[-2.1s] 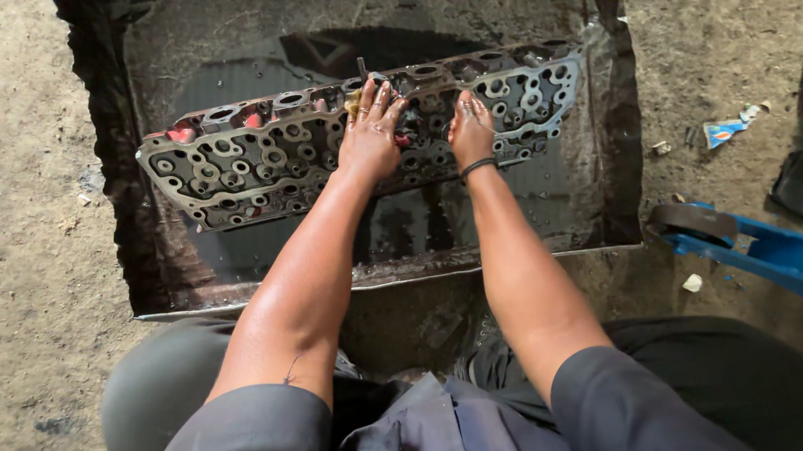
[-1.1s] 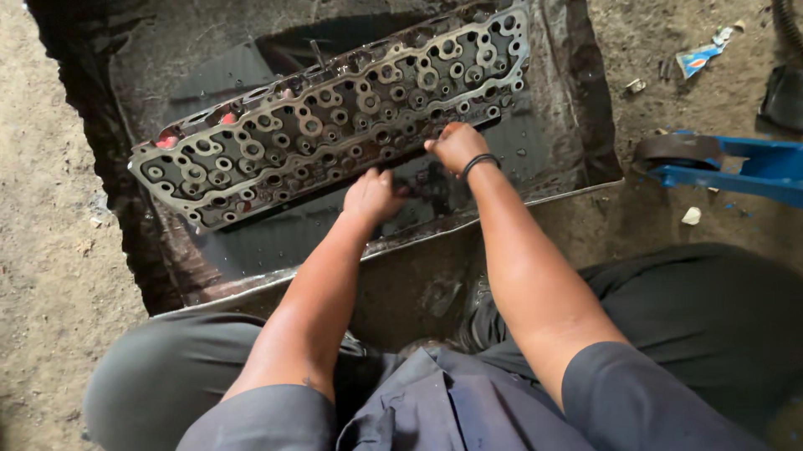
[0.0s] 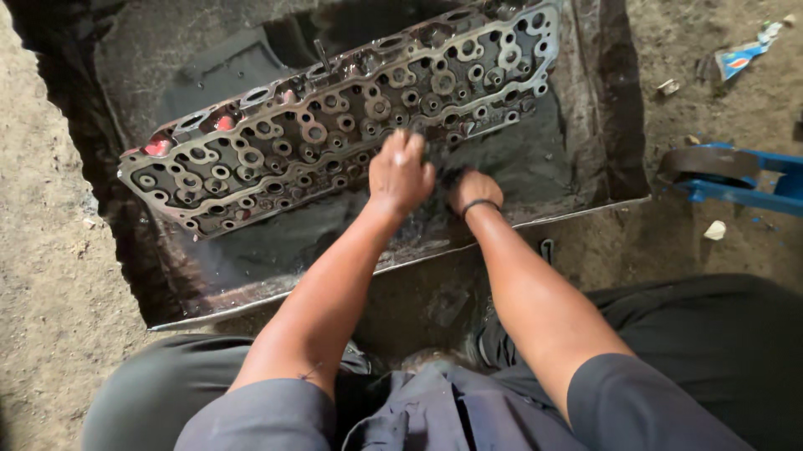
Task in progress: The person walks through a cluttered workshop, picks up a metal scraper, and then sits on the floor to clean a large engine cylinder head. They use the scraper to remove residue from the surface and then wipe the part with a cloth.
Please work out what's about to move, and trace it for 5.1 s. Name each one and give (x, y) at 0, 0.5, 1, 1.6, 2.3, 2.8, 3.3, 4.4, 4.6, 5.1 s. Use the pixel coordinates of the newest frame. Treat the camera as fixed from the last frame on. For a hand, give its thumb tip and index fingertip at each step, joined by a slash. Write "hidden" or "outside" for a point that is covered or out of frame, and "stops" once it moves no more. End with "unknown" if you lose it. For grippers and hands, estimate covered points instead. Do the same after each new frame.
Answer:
dark wet cloth rag: (423, 144) (425, 30) (429, 19) (425, 9) (419, 26) (423, 43) (402, 30) (431, 23) (438, 19) (377, 25)
thin metal scraper tool: hidden (473, 116) (413, 130) (401, 147) (399, 144) (398, 107) (394, 118) (394, 134) (395, 131) (396, 125)
left hand: (424, 164)/(417, 142) (397, 25)/outside (404, 12)/outside (402, 9)/outside (393, 28)/outside (398, 42)/(404, 10) (407, 28)/(392, 8) (423, 20)/outside (428, 14)/outside (372, 41)/(362, 7)
right hand: (454, 190)/(464, 184) (432, 114)/(450, 129) (399, 133)/(410, 130) (390, 143)/(399, 142) (384, 105)/(388, 91) (391, 101)/(397, 82) (389, 106)/(397, 106) (391, 114)/(394, 101) (393, 116)/(396, 111) (393, 107)/(386, 86)

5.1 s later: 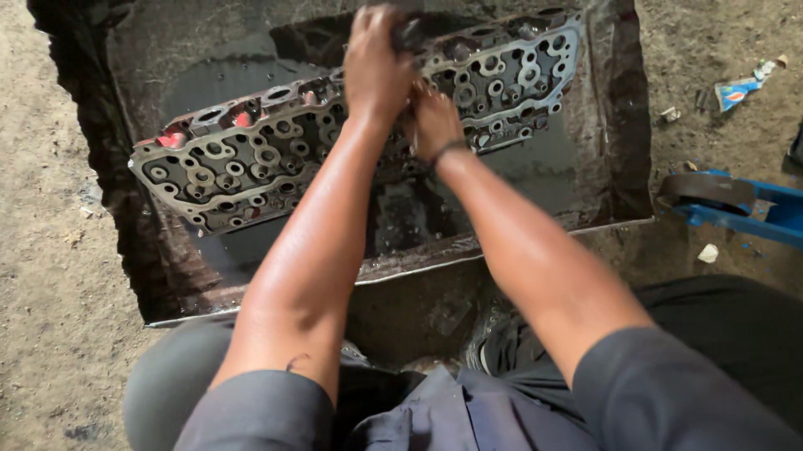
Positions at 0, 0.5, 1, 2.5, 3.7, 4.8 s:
dark wet cloth rag: (406, 35) (368, 91) (369, 93) (367, 92) (440, 96) (409, 212)
thin metal scraper tool: (413, 133) (419, 127) (411, 122) (423, 121) (527, 145) hidden
left hand: (399, 50)/(393, 16) (360, 108)/(335, 68) (365, 114)/(335, 67) (369, 117)/(334, 64) (434, 118)/(418, 70) (410, 222)/(413, 209)
right hand: (411, 115)/(406, 95) (409, 108)/(410, 99) (408, 102)/(408, 96) (407, 105)/(405, 111) (504, 113)/(494, 125) (450, 209)/(458, 203)

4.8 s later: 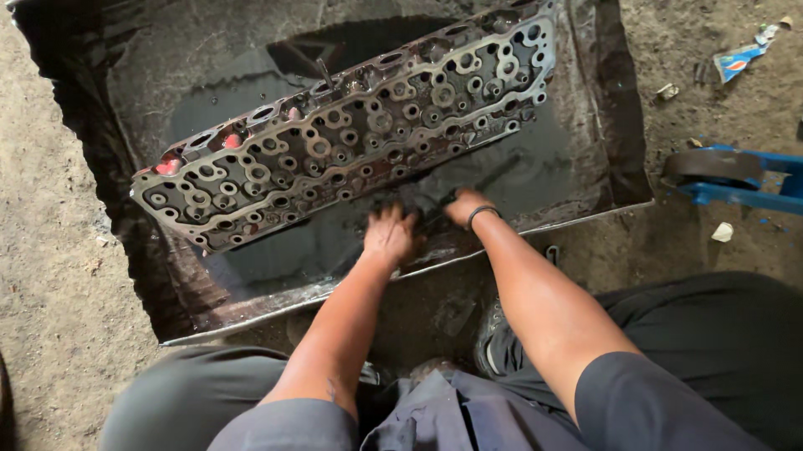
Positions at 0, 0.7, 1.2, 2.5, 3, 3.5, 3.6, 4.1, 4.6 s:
dark wet cloth rag: (404, 215) (403, 130) (361, 57) (360, 59) (377, 58) (382, 56) (383, 56) (386, 40) (383, 45)
thin metal scraper tool: hidden hidden (382, 225) (405, 188) (395, 148) (402, 162) (404, 165) (392, 218) (444, 162)
left hand: (405, 226)/(408, 212) (409, 144)/(400, 125) (361, 66)/(333, 36) (355, 74)/(353, 53) (369, 61)/(361, 25) (371, 75)/(373, 34) (371, 70)/(366, 28) (371, 54)/(364, 16) (373, 53)/(363, 18)
right hand: (446, 209)/(455, 202) (424, 176)/(430, 171) (365, 214)/(359, 182) (384, 174)/(374, 135) (376, 125)/(377, 133) (380, 133)/(378, 136) (380, 130)/(378, 135) (375, 163)/(379, 149) (409, 132)/(412, 127)

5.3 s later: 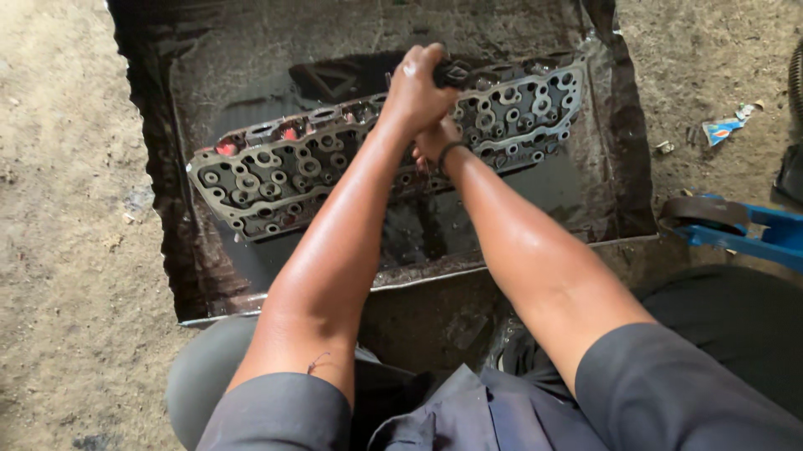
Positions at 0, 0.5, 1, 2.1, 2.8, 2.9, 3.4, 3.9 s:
dark wet cloth rag: (448, 74) (449, 70) (459, 78) (460, 55) (444, 51) (441, 53) (443, 56) (438, 61)
left hand: (450, 87)/(439, 51) (462, 77)/(445, 60) (471, 85)/(457, 57) (475, 58)/(455, 30) (457, 51)/(445, 43) (455, 46)/(437, 36) (456, 54)/(437, 55) (453, 59)/(430, 40)
right hand: (412, 126)/(413, 134) (408, 136)/(412, 123) (402, 131)/(408, 121) (405, 142)/(411, 134) (416, 135)/(422, 137) (415, 130)/(419, 133) (417, 140)/(421, 139) (418, 142)/(426, 135)

